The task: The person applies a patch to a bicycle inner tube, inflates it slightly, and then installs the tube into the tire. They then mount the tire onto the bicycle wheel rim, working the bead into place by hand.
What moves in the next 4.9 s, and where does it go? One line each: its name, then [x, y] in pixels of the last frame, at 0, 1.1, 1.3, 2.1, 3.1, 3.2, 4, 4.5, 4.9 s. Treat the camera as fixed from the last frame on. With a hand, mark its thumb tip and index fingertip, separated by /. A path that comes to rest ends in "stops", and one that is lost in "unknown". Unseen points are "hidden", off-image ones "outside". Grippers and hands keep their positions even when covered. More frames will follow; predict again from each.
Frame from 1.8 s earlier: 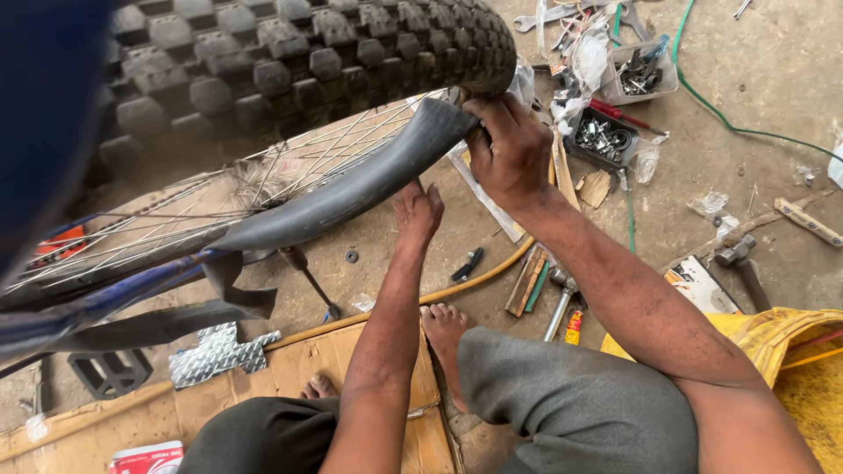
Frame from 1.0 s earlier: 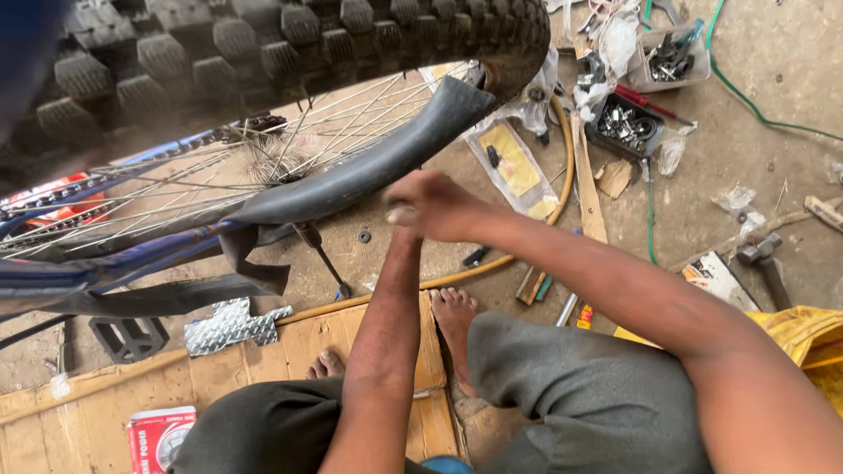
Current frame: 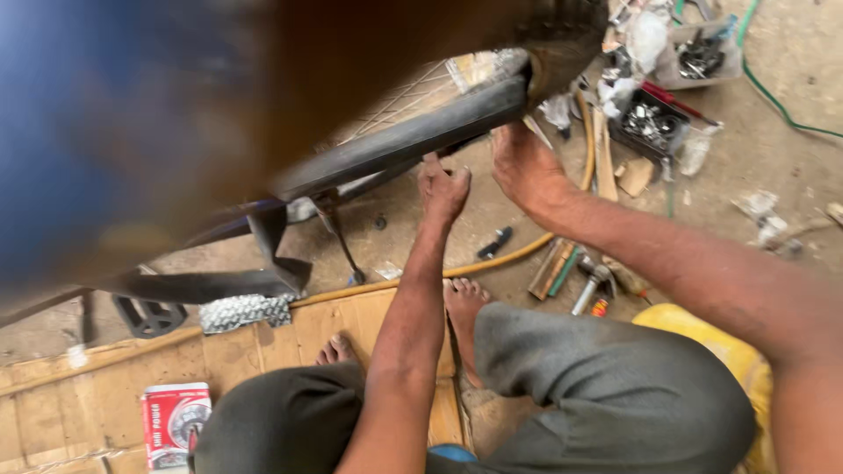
grey rubber inner tube: [395, 142] [381, 125] [381, 125] [367, 135] [345, 139] [343, 140] [343, 155] stops
knobby black bicycle tire: [560, 46] outside [360, 2] [315, 3] [300, 7] [297, 9] [293, 23] [289, 13] [284, 12]
left hand: [464, 170]/[434, 137] [473, 176]/[456, 137] [457, 156]/[453, 133] [455, 117]/[456, 105] [432, 117]/[431, 109] [433, 117]/[431, 109] [441, 118]/[437, 117] stops
right hand: [510, 162]/[511, 141] [478, 124]/[503, 89] [479, 120]/[499, 90] [480, 111]/[496, 96] [457, 111]/[477, 97] [459, 110]/[477, 98] [469, 110]/[483, 112] [472, 99]/[485, 104] [469, 114]/[484, 103]

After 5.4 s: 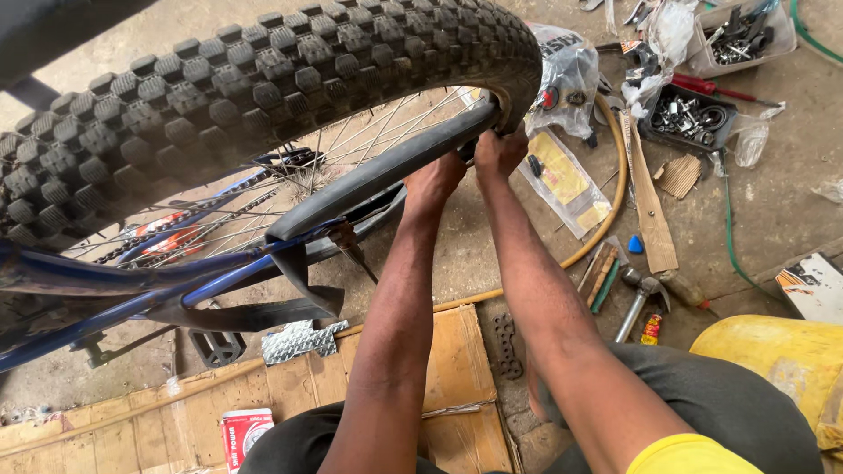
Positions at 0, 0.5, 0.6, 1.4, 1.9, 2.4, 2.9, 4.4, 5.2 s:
grey rubber inner tube: [375, 171] [371, 168] [368, 173] [378, 84] [378, 84] [378, 84] [378, 84] [378, 84] [340, 194]
knobby black bicycle tire: [283, 79] [268, 73] [266, 83] [188, 273] [188, 273] [188, 273] [188, 273] [188, 273] [261, 84]
left hand: [452, 148]/[451, 139] [453, 152]/[449, 139] [453, 150]/[448, 136] [336, 297]/[336, 290] [185, 464]/[183, 451] outside outside [383, 238]/[384, 245] [424, 143]/[418, 140]
right hand: [486, 120]/[498, 114] [481, 152]/[481, 133] [478, 155]/[475, 141] [354, 263]/[362, 260] [265, 458]/[247, 436] [229, 473]/[213, 452] [152, 423]/[134, 425] [385, 227]/[383, 218] [460, 142]/[473, 93]

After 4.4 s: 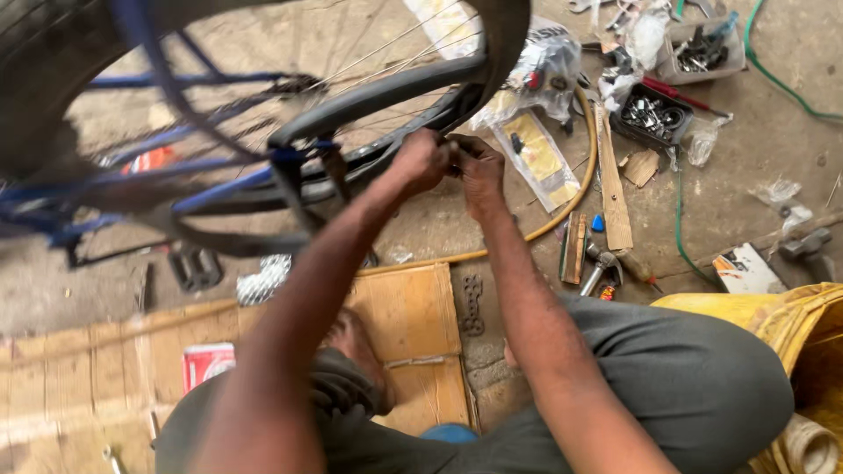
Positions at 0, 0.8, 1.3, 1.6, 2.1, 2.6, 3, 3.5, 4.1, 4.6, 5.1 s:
grey rubber inner tube: [369, 99] [400, 112] [399, 104] [396, 102] [391, 105] [393, 103] [392, 104] [389, 105] [401, 97] stops
knobby black bicycle tire: [263, 7] outside outside outside outside outside outside outside outside outside outside
blue bicycle: [184, 178] [184, 178] [184, 178] [184, 178] [184, 178] [184, 178] [184, 178] [184, 178] [181, 150] [174, 152] [173, 139]
left hand: [451, 146]/[446, 156] [485, 95]/[480, 93] [491, 86]/[489, 90] [485, 87]/[484, 89] [482, 91]/[478, 96] [482, 89]/[482, 94] [478, 90]/[478, 96] [480, 93]/[480, 96] [488, 81]/[484, 59] stops
right hand: [450, 142]/[449, 136] [525, 94]/[545, 59] [514, 88]/[531, 68] [511, 86]/[531, 62] [510, 87]/[530, 64] [512, 85]/[531, 63] [511, 87]/[532, 62] [510, 88]/[532, 64] [511, 89]/[534, 61] [521, 90]/[544, 62] [517, 94]/[541, 65]

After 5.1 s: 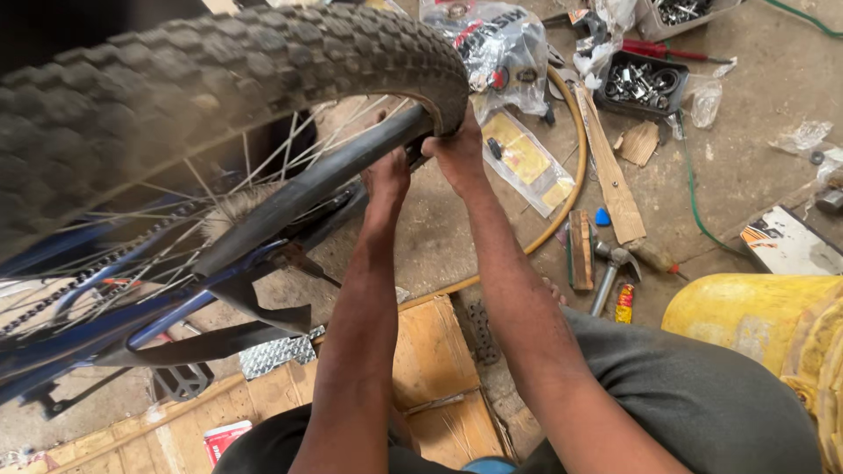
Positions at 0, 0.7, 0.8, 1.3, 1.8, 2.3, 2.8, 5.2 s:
grey rubber inner tube: [310, 184] [298, 181] [300, 180] [296, 170] [293, 172] [294, 181] [291, 176] [252, 261]
knobby black bicycle tire: [230, 79] [247, 60] [252, 64] [283, 47] [308, 43] [307, 56] [296, 55] [340, 256]
blue bicycle: [125, 319] [120, 308] [122, 313] [132, 303] [134, 297] [139, 305] [130, 307] [105, 302]
left hand: [398, 132]/[387, 113] [392, 128]/[376, 104] [392, 128]/[376, 103] [395, 130]/[380, 105] [393, 130]/[385, 110] [393, 129]/[376, 107] [392, 129]/[373, 103] [84, 309]/[112, 268]
right hand: [429, 145]/[443, 102] [424, 143]/[439, 99] [425, 141]/[440, 98] [426, 134]/[441, 97] [423, 136]/[439, 97] [420, 139]/[438, 96] [420, 137]/[438, 93] [350, 257]/[359, 256]

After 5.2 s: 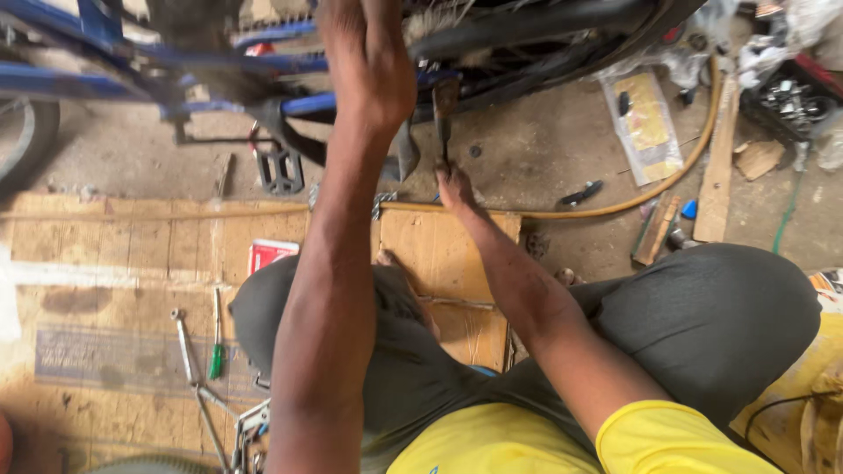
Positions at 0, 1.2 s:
grey rubber inner tube: [527, 29] [526, 78]
blue bicycle: [277, 66] [278, 101]
left hand: [388, 0]/outside [410, 106]/[364, 96]
right hand: [436, 157]/[438, 163] [526, 88]/[508, 92]

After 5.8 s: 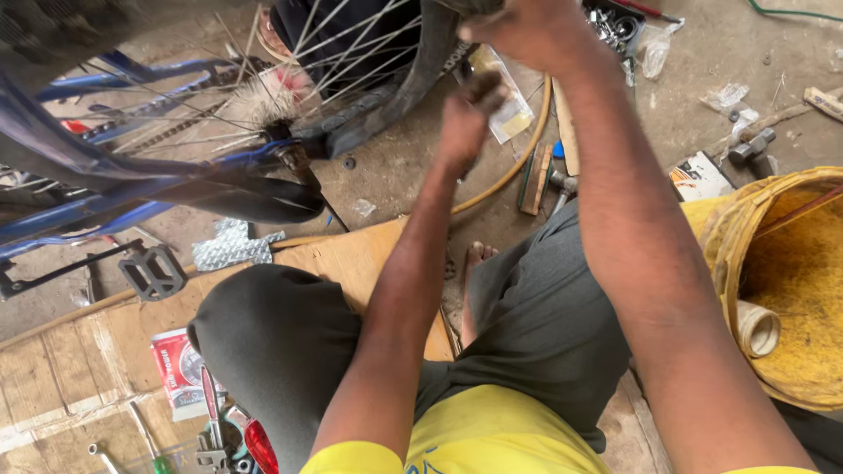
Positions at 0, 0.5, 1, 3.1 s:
grey rubber inner tube: [395, 103] [389, 84] [367, 104] [341, 127]
knobby black bicycle tire: [198, 13] outside [240, 7] hidden
left hand: [501, 88]/[498, 71] [464, 65]/[451, 46] [424, 70]/[386, 57] [356, 127]/[367, 125]

